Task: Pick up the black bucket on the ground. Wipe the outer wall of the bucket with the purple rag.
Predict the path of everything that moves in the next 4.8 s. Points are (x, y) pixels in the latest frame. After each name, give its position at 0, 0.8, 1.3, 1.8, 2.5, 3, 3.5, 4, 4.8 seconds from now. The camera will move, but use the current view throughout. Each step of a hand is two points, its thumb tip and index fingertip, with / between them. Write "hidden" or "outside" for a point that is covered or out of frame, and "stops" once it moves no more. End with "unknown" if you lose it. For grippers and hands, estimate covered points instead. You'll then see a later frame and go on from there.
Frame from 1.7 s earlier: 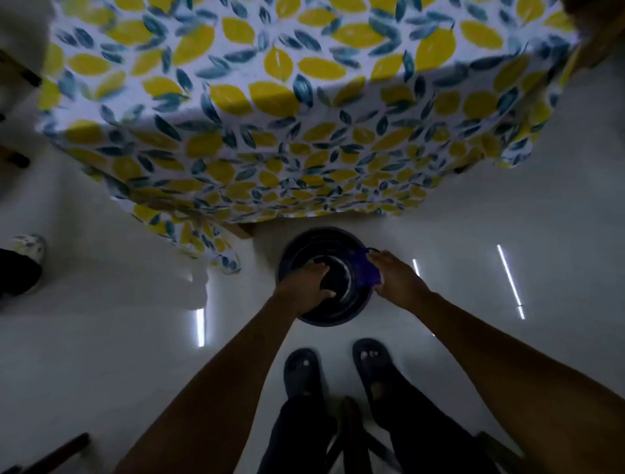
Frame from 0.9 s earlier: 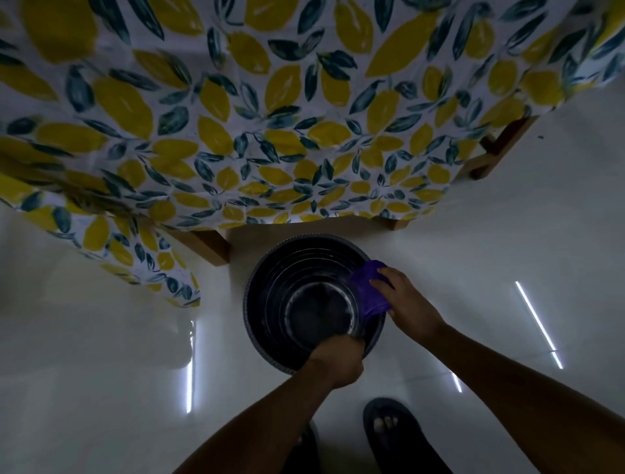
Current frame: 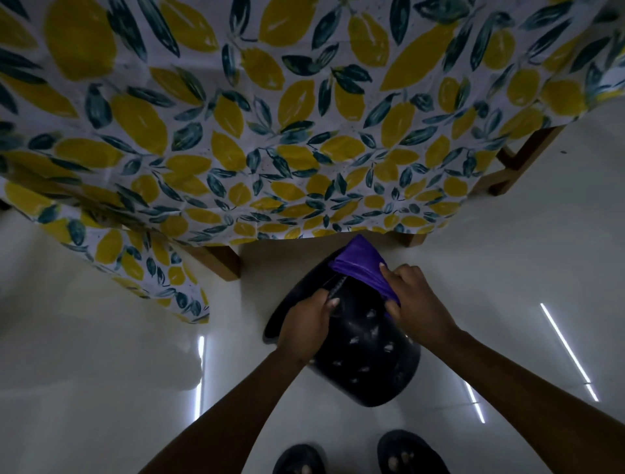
black bucket: (350, 329) (343, 327) (340, 326) (341, 323) (341, 329) (342, 330) (332, 336) stops
purple rag: (363, 265) (356, 307) (350, 312) (351, 305) (364, 325) (360, 324) (360, 332) stops
left hand: (330, 297)/(325, 305) (319, 295)/(311, 297) (311, 293)/(304, 295) (316, 287)/(309, 287) (314, 295)/(304, 290) (312, 301)/(304, 293) (309, 320)/(304, 294) (318, 311)/(306, 292) (299, 326)/(291, 310)
right hand: (391, 301)/(383, 268) (353, 299)/(355, 272) (348, 307)/(347, 279) (352, 299)/(354, 273) (356, 340)/(354, 305) (351, 334)/(346, 300) (352, 343)/(356, 307) (356, 337)/(355, 306) (353, 328)/(355, 296)

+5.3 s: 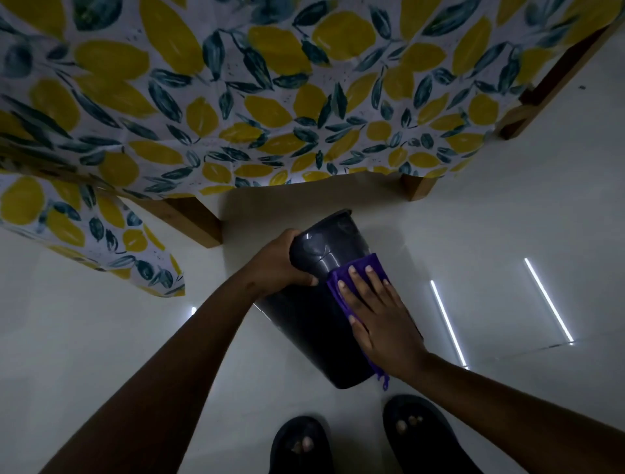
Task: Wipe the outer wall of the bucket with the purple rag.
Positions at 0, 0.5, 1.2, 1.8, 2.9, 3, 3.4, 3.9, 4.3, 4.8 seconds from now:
black bucket: (330, 298) (328, 300) (325, 303) (341, 297) (345, 294) (342, 294) (339, 299) (343, 296) (341, 297) (338, 301)
purple rag: (361, 298) (355, 296) (355, 286) (362, 285) (362, 274) (366, 275) (355, 282) (367, 286) (353, 289) (363, 293)
left hand: (315, 283)/(306, 238) (304, 287)/(293, 250) (298, 292)/(286, 257) (320, 288)/(308, 243) (306, 289)/(292, 264) (305, 291)/(290, 265) (315, 297)/(296, 258) (314, 294)/(294, 260) (303, 304)/(284, 270) (314, 290)/(294, 257)
right hand: (354, 315)/(347, 276) (344, 305)/(336, 269) (355, 267)/(359, 238) (351, 294)/(344, 259) (355, 278)/(353, 243) (362, 275)/(364, 240) (338, 290)/(333, 254) (359, 284)/(357, 250) (335, 289)/(324, 255) (349, 301)/(345, 266)

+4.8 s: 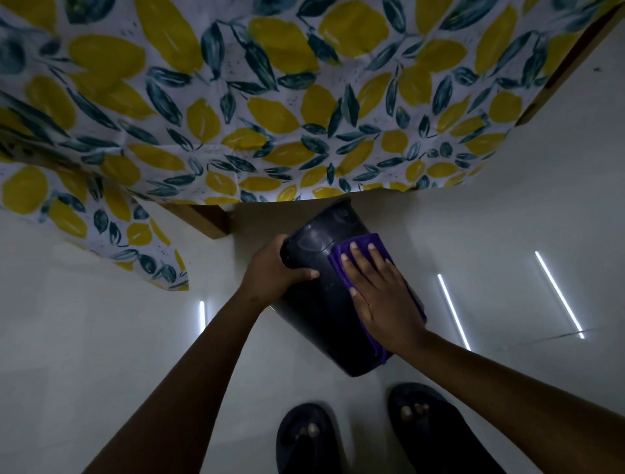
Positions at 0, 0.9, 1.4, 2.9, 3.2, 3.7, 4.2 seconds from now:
black bucket: (342, 288) (347, 290) (347, 290) (354, 286) (360, 279) (361, 281) (356, 295)
purple rag: (367, 281) (378, 288) (367, 284) (385, 289) (382, 259) (390, 271) (374, 273)
left hand: (318, 277)/(298, 245) (308, 276)/(294, 257) (307, 279)/(295, 259) (322, 300)/(301, 263) (329, 295)/(305, 259) (327, 302)/(305, 266) (332, 282)/(305, 253)
right hand: (353, 288)/(348, 253) (360, 295)/(355, 258) (350, 291)/(341, 256) (364, 291)/(362, 254) (370, 251)/(376, 221) (378, 264)/(382, 234) (370, 261)/(374, 233)

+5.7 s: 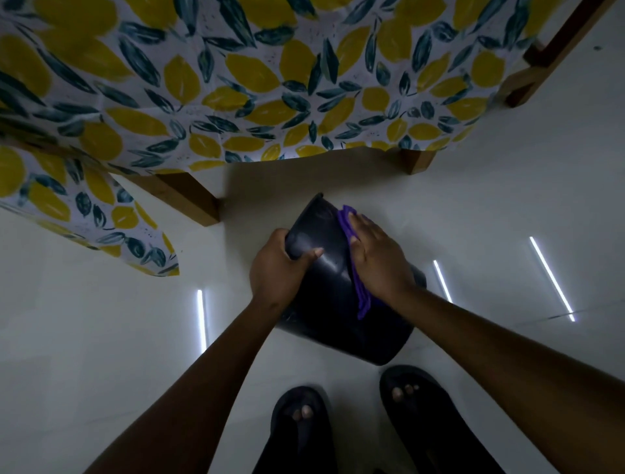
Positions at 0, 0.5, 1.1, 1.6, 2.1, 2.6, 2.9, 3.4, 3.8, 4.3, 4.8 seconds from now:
black bucket: (342, 285) (341, 289) (352, 265) (341, 262) (339, 254) (337, 261) (338, 270) (335, 273) (337, 276) stops
purple rag: (355, 259) (366, 274) (376, 256) (363, 237) (368, 246) (358, 253) (345, 249) (349, 246) (344, 246) (364, 252) (352, 247)
left hand: (320, 247)/(297, 240) (316, 255)/(295, 247) (321, 250)/(306, 233) (313, 247)/(296, 220) (296, 266)/(280, 243) (310, 254)/(290, 224) (315, 263)/(291, 222) (308, 273)/(286, 231) (308, 278)/(285, 237) (307, 284)/(285, 244) (308, 284)/(288, 244)
right hand: (356, 244)/(355, 218) (366, 255)/(367, 228) (364, 257)/(370, 221) (362, 230)/(370, 202) (357, 239)/(359, 210) (345, 255)/(342, 220) (333, 247)/(327, 213) (351, 229)/(356, 208) (344, 230)/(346, 206) (358, 220)/(355, 207) (350, 225)/(348, 204)

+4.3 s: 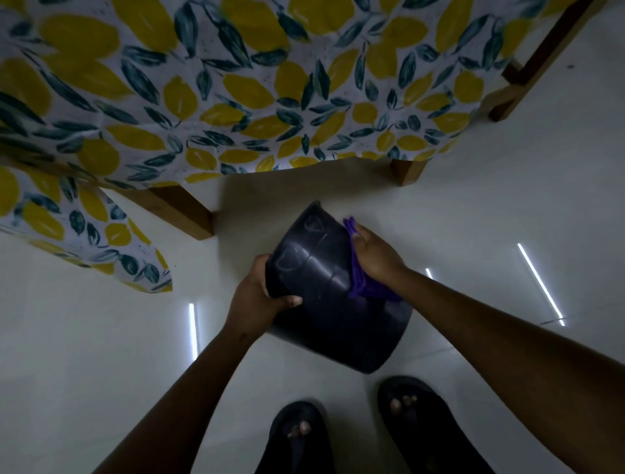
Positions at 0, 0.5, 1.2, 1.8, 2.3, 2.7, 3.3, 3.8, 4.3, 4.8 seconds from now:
black bucket: (334, 291) (335, 291) (342, 285) (348, 277) (349, 274) (350, 265) (352, 263) (350, 272) (344, 289) (344, 284)
purple rag: (359, 264) (348, 259) (362, 259) (365, 276) (365, 275) (368, 253) (368, 267) (360, 249) (366, 272) (365, 275)
left hand: (304, 297)/(282, 257) (305, 297)/(285, 258) (305, 254)/(298, 250) (315, 237)/(311, 236) (307, 237)/(308, 242) (302, 226)/(305, 240) (307, 216)/(305, 235) (299, 245)/(302, 253) (306, 228)/(307, 239) (309, 218)/(306, 231)
right hand: (353, 233)/(350, 220) (345, 238)/(343, 217) (360, 241)/(358, 215) (345, 299)/(329, 262) (350, 293)/(329, 258) (350, 251)/(342, 220) (343, 285)/(334, 248) (348, 236)/(343, 210) (360, 259)/(353, 231) (347, 272)/(339, 240)

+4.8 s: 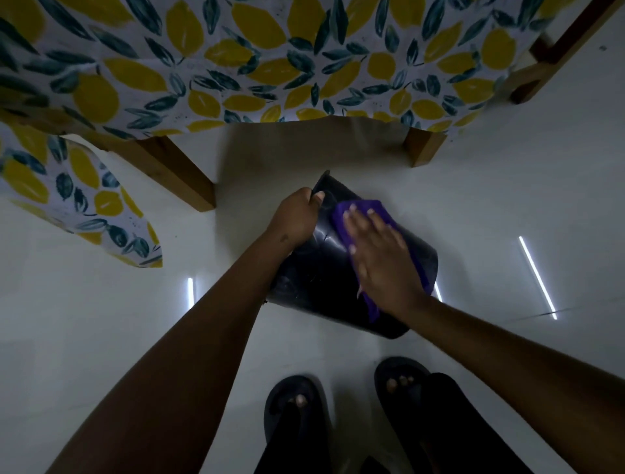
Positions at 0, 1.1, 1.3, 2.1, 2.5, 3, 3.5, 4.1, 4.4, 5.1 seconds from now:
black bucket: (350, 261) (358, 244) (353, 250) (345, 243) (346, 243) (350, 243) (352, 255) (343, 251) (344, 252) (342, 248)
purple rag: (373, 252) (380, 237) (371, 255) (363, 249) (363, 241) (368, 238) (370, 248) (353, 266) (352, 266) (399, 224)
left hand: (317, 189)/(313, 204) (307, 206)/(307, 226) (310, 203)/(307, 223) (297, 209)/(303, 219) (301, 197)/(306, 209) (310, 193)/(313, 202) (304, 207)/(305, 224) (302, 193)/(299, 209) (301, 194)/(303, 210) (343, 258)/(321, 252)
right hand: (354, 248)/(348, 214) (362, 240)/(351, 203) (358, 290)/(327, 261) (342, 279)/(320, 251) (341, 272)/(315, 240) (349, 244)/(333, 211) (338, 281)/(329, 243) (339, 303)/(306, 283) (342, 292)/(308, 273) (395, 198)/(398, 200)

